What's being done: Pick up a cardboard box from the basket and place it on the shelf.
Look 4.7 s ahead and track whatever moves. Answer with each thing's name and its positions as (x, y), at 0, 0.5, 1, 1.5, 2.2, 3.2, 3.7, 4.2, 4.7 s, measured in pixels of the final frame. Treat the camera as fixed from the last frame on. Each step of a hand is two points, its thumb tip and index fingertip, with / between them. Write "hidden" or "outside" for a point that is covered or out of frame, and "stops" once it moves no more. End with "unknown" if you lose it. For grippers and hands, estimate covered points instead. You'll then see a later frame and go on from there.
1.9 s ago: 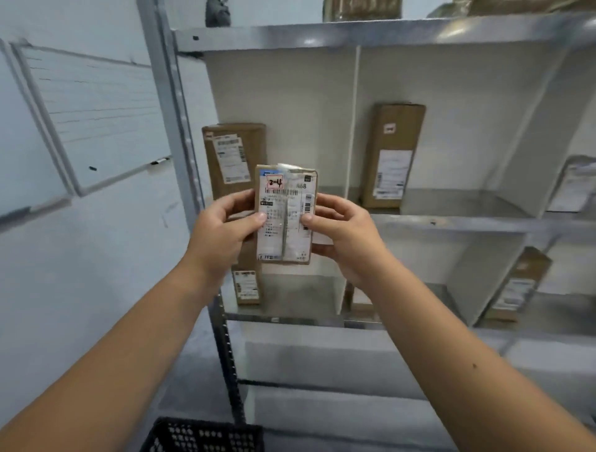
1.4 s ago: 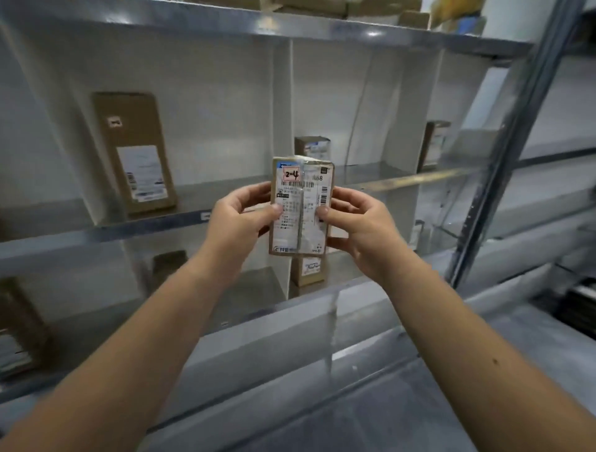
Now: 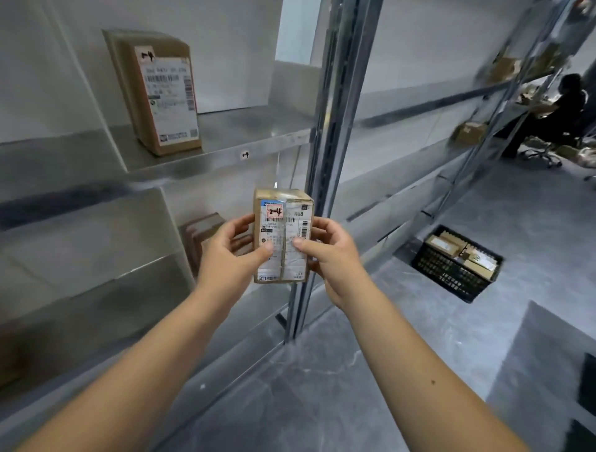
small taped cardboard box labeled 2-4: (282, 235) (305, 223) (284, 225) (274, 231) (263, 218) (264, 218) (264, 218) hidden hidden
left hand: (273, 247)/(257, 216) (304, 233)/(286, 218) (283, 241)/(271, 226) (273, 248)/(263, 236) (263, 238)/(256, 229) (286, 274)/(283, 261) (232, 397)/(219, 389) outside unknown
right hand: (295, 243)/(304, 226) (310, 232)/(309, 216) (293, 235)/(288, 222) (284, 241)/(281, 229) (273, 227)/(272, 218) (299, 259)/(296, 252) (246, 359)/(239, 353) outside unknown

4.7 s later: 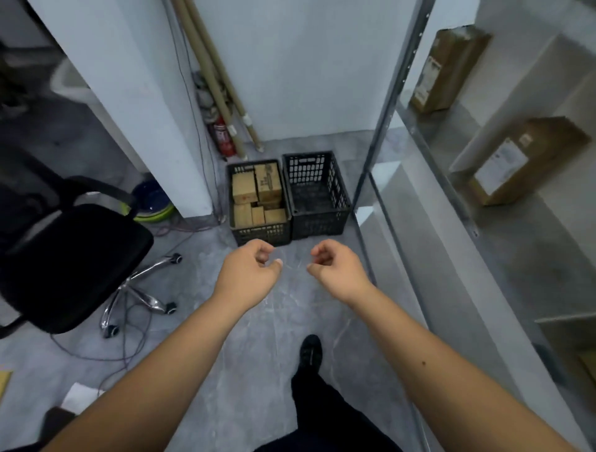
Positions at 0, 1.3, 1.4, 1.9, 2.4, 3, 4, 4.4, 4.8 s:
printed cardboard box marked 7786: (268, 182) (268, 182) (268, 182) (268, 182) (268, 181) (267, 178) outside outside outside
left hand: (278, 260)/(273, 253) (241, 110)/(239, 112) (244, 117)/(241, 120) (260, 164)/(257, 164) (261, 178)/(261, 176) (259, 167)/(259, 166) outside outside outside
right hand: (310, 267)/(313, 259) (256, 111)/(259, 109) (258, 117)/(261, 117) (266, 163)/(271, 163) (266, 177)/(273, 177) (269, 165)/(272, 171) outside outside outside

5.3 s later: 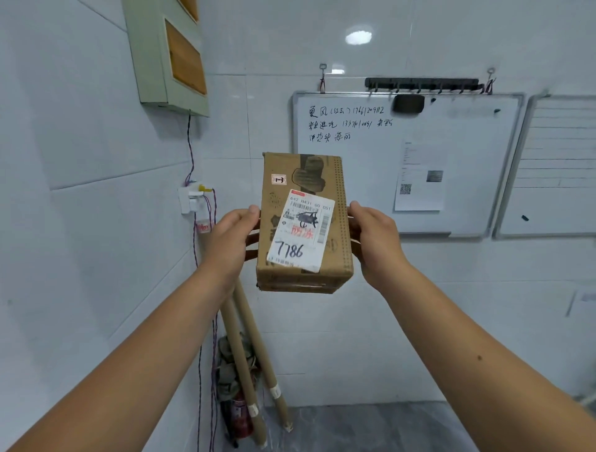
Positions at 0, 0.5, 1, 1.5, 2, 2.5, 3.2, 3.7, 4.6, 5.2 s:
printed cardboard box marked 7786: (304, 223) (311, 226) (363, 232) outside hidden hidden hidden hidden hidden hidden
left hand: (253, 206)/(265, 217) (271, 222)/(275, 213) (321, 227)/(326, 215) (508, 349)/(523, 339) unknown
right hand: (351, 206)/(340, 221) (353, 211)/(340, 216) (392, 234)/(399, 222) outside unknown

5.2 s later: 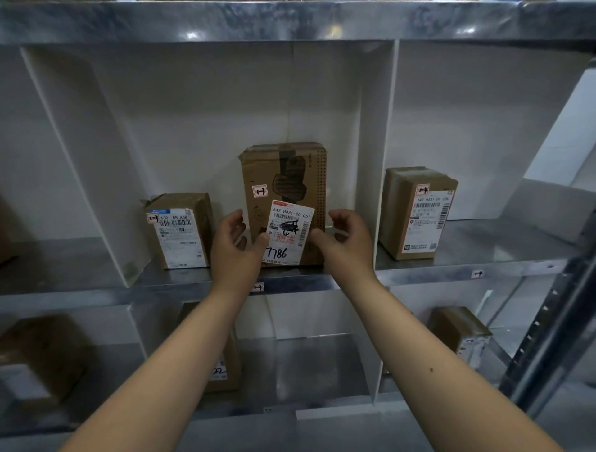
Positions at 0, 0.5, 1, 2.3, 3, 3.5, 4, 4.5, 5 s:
left hand: (265, 234)/(245, 210) (213, 377)/(210, 362) outside unknown
right hand: (312, 229)/(329, 209) (232, 361)/(231, 340) outside outside outside outside outside outside outside

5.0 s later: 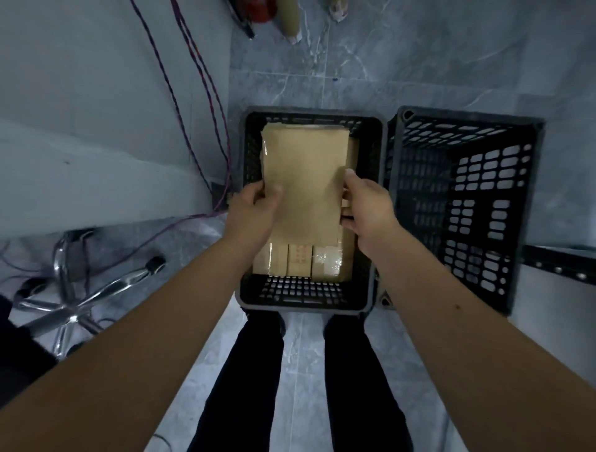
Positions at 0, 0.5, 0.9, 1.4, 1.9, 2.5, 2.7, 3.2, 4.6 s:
plain cardboard box labeled 2-3: (304, 185) (404, 97) hidden hidden hidden hidden hidden hidden hidden
left hand: (279, 185)/(277, 184) (138, 2)/(256, 89) unknown
right hand: (345, 172)/(340, 180) outside unknown

